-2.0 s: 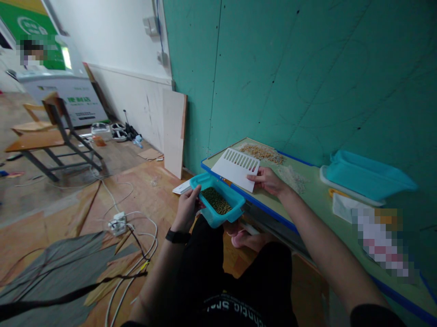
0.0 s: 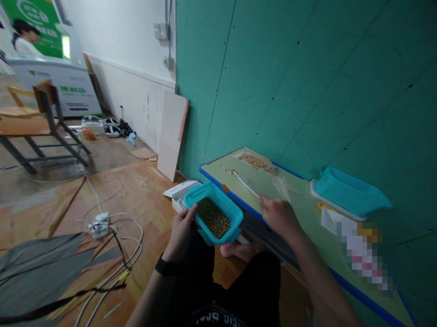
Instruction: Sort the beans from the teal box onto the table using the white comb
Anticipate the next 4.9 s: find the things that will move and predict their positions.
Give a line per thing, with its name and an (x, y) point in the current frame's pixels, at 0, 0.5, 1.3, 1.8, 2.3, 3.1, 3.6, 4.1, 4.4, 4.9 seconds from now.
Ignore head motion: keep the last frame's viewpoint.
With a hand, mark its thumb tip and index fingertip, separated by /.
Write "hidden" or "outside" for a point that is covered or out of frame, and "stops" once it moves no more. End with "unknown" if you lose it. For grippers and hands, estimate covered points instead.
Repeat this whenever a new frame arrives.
white slotted comb: (247, 185) (255, 185) (249, 179) (243, 165) (259, 170) (285, 179) (282, 180) (298, 216) (292, 199) (283, 223)
right hand: (264, 203)/(258, 198) (261, 200)/(261, 206) (254, 191)/(253, 193) (248, 181)/(246, 179) unknown

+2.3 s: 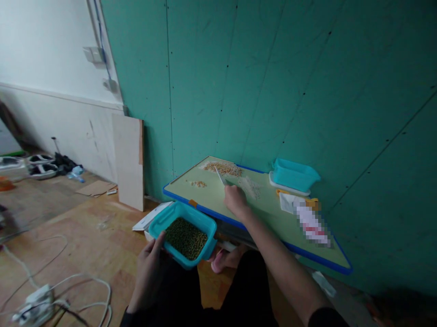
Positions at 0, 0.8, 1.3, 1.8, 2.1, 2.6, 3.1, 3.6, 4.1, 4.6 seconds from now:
white slotted comb: (221, 177) (244, 179) (243, 180) (260, 209) (254, 195) (249, 220) (249, 188) (227, 183) (215, 176) (210, 179)

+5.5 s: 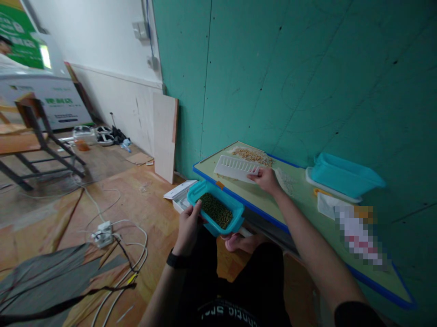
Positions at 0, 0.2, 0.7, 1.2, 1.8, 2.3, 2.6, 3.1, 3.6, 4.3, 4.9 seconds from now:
white slotted comb: (236, 169) (240, 171) (244, 187) (239, 181) (225, 179) (241, 157) (229, 156) (229, 161) stops
left hand: (203, 201)/(202, 212) (203, 201)/(200, 214) (204, 201)/(204, 212) (206, 203)/(206, 214) (196, 193)/(193, 202) (199, 194)/(197, 203) (195, 192)/(192, 202) (197, 192)/(192, 203) (197, 193)/(193, 203) (200, 198)/(199, 209) (203, 201)/(202, 212)
right hand: (247, 177)/(246, 174) (250, 179)/(251, 177) (256, 196)/(254, 196) (251, 192)/(250, 192) (237, 189)/(236, 190) (247, 164)/(248, 163) (238, 164)/(238, 160) (237, 166)/(239, 162) (236, 167)/(239, 163) (238, 169)/(239, 164) (239, 169)/(240, 164)

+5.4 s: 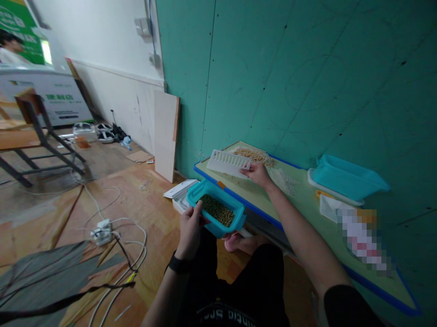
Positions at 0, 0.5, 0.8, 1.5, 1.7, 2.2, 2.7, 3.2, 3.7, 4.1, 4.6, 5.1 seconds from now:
white slotted comb: (229, 164) (225, 167) (256, 172) (244, 198) (244, 184) (238, 190) (251, 162) (246, 165) (244, 165) (243, 166) (243, 166) (240, 168)
right hand: (237, 172)/(240, 168) (234, 173)/(236, 170) (265, 182)/(264, 182) (261, 207)/(255, 204) (258, 195)/(255, 194) (252, 193)/(247, 192) (259, 171)/(260, 168) (255, 174)/(255, 170) (253, 173)/(253, 170) (252, 175)/(253, 171) stops

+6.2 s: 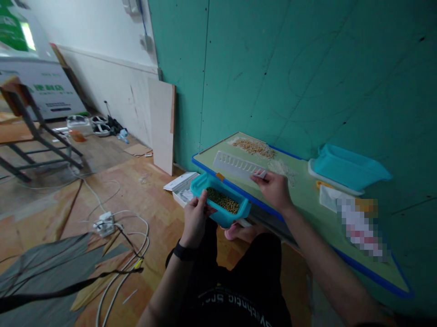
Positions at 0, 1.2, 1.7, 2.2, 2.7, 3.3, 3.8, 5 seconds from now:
white slotted comb: (239, 167) (232, 157) (231, 159) (233, 164) (236, 180) (242, 149) (238, 153) (238, 156)
right hand: (251, 176)/(250, 176) (242, 166)/(244, 162) (240, 167)/(242, 163) (244, 172)/(245, 169) (249, 188)/(247, 189) (250, 156)/(251, 153) (245, 160)/(247, 157) (247, 164)/(248, 160)

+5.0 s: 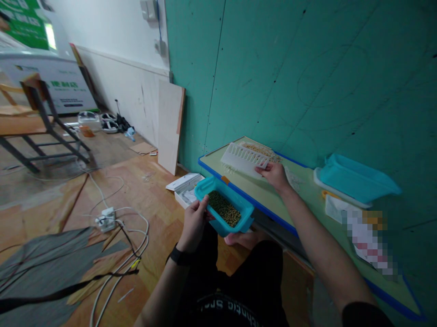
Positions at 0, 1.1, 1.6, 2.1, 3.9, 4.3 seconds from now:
white slotted comb: (244, 161) (239, 165) (235, 170) (229, 166) (266, 162) (282, 166)
right hand: (253, 169)/(254, 166) (248, 173)/(251, 170) (247, 178)/(247, 175) (238, 180)/(236, 176) (273, 180)/(270, 180) (289, 182)/(286, 182)

